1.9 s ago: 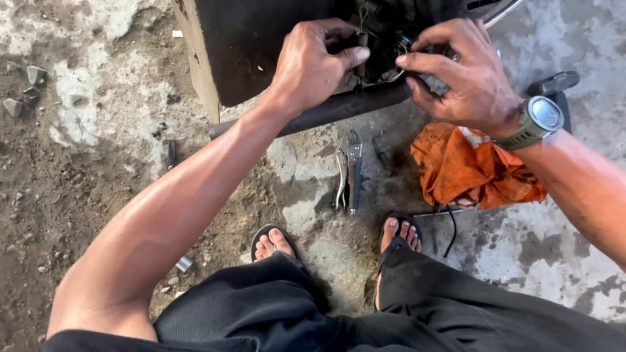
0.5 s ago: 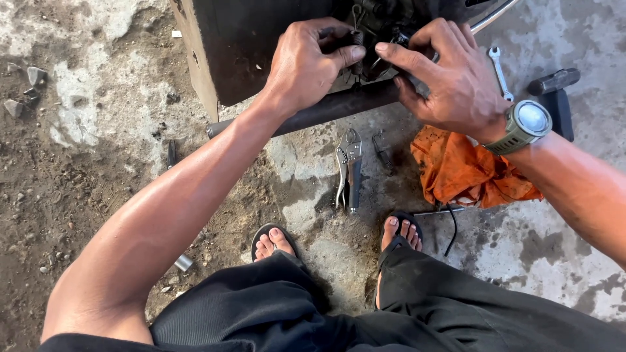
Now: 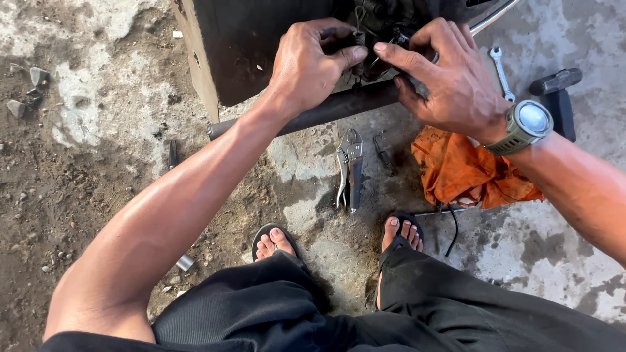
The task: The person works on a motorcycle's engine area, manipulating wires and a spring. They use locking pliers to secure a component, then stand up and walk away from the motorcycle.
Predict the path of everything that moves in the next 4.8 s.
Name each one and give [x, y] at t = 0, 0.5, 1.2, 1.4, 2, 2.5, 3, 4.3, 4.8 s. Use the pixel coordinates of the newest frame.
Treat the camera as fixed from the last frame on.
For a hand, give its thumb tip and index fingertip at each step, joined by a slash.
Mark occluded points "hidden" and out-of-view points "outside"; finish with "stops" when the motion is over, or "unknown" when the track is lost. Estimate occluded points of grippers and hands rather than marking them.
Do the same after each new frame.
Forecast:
rusty brown coil spring with hooks: [359, 53] [362, 48] [360, 47] [359, 49] [354, 52] [349, 55] [350, 57] [350, 63] [333, 64]
left hand: [364, 52]/[362, 41] [368, 45]/[363, 39] [373, 28]/[363, 26] [369, 33]/[360, 28] [358, 43]/[352, 41] [354, 45]/[349, 44] [354, 46]/[349, 43] [357, 58]/[344, 39] [340, 55]/[330, 63]
right hand: [395, 74]/[381, 46] [395, 72]/[378, 42] [478, 52]/[493, 18] [473, 61]/[474, 35] [458, 80]/[454, 52] [432, 92]/[429, 67] [428, 92]/[423, 71] [412, 85]/[408, 68] [448, 54]/[447, 36]

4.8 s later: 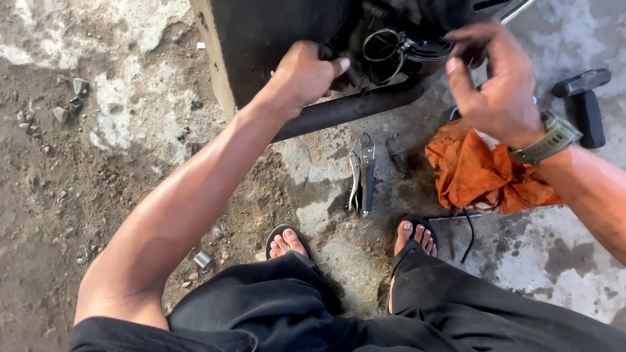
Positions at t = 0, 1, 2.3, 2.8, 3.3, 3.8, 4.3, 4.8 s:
rusty brown coil spring with hooks: [341, 70] [344, 73] [349, 67] [331, 62] [433, 164] [413, 153] [395, 155] [391, 156]
left hand: [347, 62]/[338, 70] [343, 66]/[339, 68] [349, 59]/[345, 56] [334, 41]/[335, 42] [437, 171]/[437, 159] [422, 162]/[419, 159] [400, 174]/[399, 163] [403, 169]/[401, 158]
right hand: [455, 59]/[453, 40] [523, 42]/[523, 43] [515, 44]/[511, 48] [516, 53]/[507, 56] [557, 97]/[570, 112] [503, 156]/[491, 152] [437, 175]/[430, 172] [416, 180]/[399, 165]

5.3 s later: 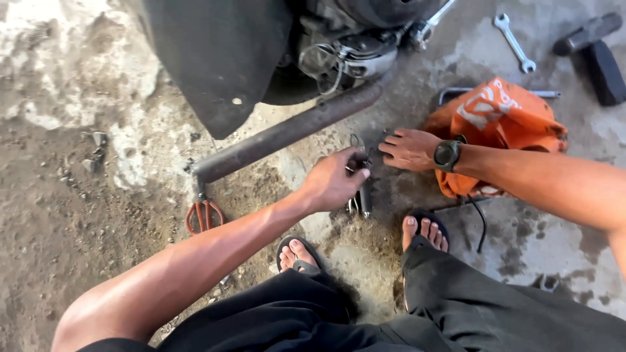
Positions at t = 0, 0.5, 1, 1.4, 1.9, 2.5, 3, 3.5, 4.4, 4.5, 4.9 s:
rusty brown coil spring with hooks: [358, 164] [298, 84] [228, 51] [226, 49] [226, 49] [228, 46] [263, 22] [263, 22] [270, 3] stops
black coil spring with hooks: [387, 149] [364, 158] hidden hidden hidden hidden hidden hidden hidden [300, 86] [300, 83]
left hand: [368, 173]/[369, 160] [295, 88]/[303, 72] [216, 31]/[227, 34] [214, 29]/[230, 41] [220, 23]/[222, 43] [221, 35]/[194, 54] [248, 20]/[209, 33] [247, 13]/[259, 30] outside/[257, 1] outside/[248, 5] outside/[230, 5]
right hand: [391, 159]/[391, 156] [383, 162]/[358, 161] [341, 90]/[325, 93] [307, 89]/[310, 89] [303, 91]/[311, 90] [298, 90]/[316, 83] [308, 93]/[293, 81] [310, 102]/[289, 75] [295, 97]/[288, 81] [304, 101]/[289, 88] [317, 102]/[313, 69]

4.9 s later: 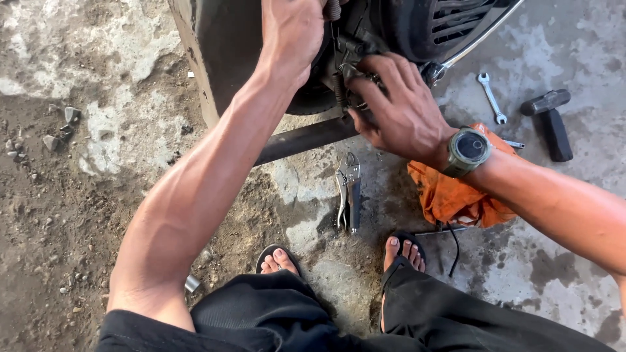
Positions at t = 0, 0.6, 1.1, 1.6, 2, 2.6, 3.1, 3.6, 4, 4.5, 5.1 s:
rusty brown coil spring with hooks: [333, 9] [328, 13] [328, 4] outside outside outside outside outside outside outside outside
left hand: [312, 5]/[299, 5] outside/[298, 6] outside/[307, 5] outside outside outside outside outside outside outside outside
right hand: [351, 110]/[356, 79] [326, 27]/[322, 19] [323, 9]/[326, 25] [318, 9]/[323, 28] [316, 1]/[308, 19] outside/[317, 12] [323, 3]/outside outside outside outside outside/[310, 4]

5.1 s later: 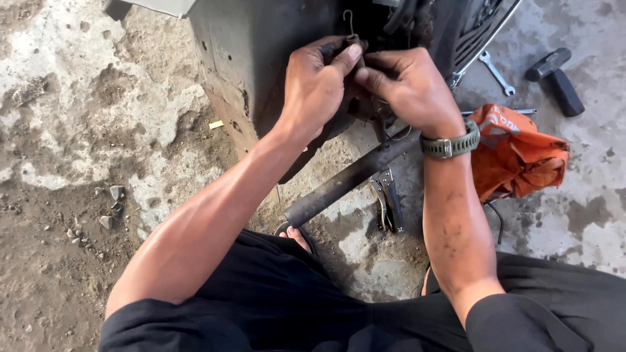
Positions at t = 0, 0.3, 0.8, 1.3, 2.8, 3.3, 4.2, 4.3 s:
rusty brown coil spring with hooks: [356, 53] [355, 54] [353, 51] [356, 48] [358, 54] [363, 60] [382, 92] [391, 96]
left hand: [356, 48]/[366, 48] [354, 48]/[364, 51] [352, 48]/[367, 50] [314, 32]/[317, 33] [310, 55]/[285, 23] [382, 138]/[377, 137] [388, 139]/[383, 132] [390, 140]/[389, 133]
right hand: [353, 72]/[349, 74] [354, 70]/[353, 80] [347, 68]/[351, 78] [349, 57]/[347, 72] [354, 64]/[356, 76] [361, 71]/[359, 88] [385, 100]/[379, 93] [393, 106]/[387, 99]

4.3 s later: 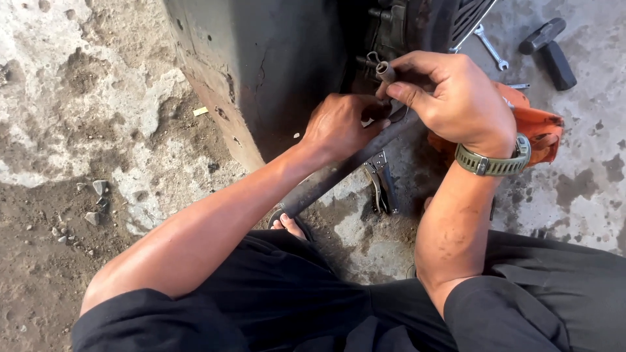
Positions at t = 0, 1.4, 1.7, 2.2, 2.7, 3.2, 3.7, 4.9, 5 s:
rusty brown coil spring with hooks: [387, 76] [371, 44] [455, 5] [363, 47] [352, 42] [338, 34] [331, 15] [320, 11] [323, 17]
black coil spring with hooks: [373, 114] [364, 107] [357, 73] [326, 11] [325, 1] outside outside outside outside
left hand: [385, 122]/[384, 115] [382, 117]/[361, 128] [368, 90]/[362, 81] [322, 31]/outside [321, 14]/outside [314, 23]/outside [304, 20]/outside outside outside
right hand: [390, 87]/[383, 79] [371, 60]/[365, 49] [439, 24]/[443, 8] [336, 26]/[334, 7] [326, 27]/[328, 1] [318, 19]/outside [307, 0]/outside [310, 3]/outside [303, 7]/outside

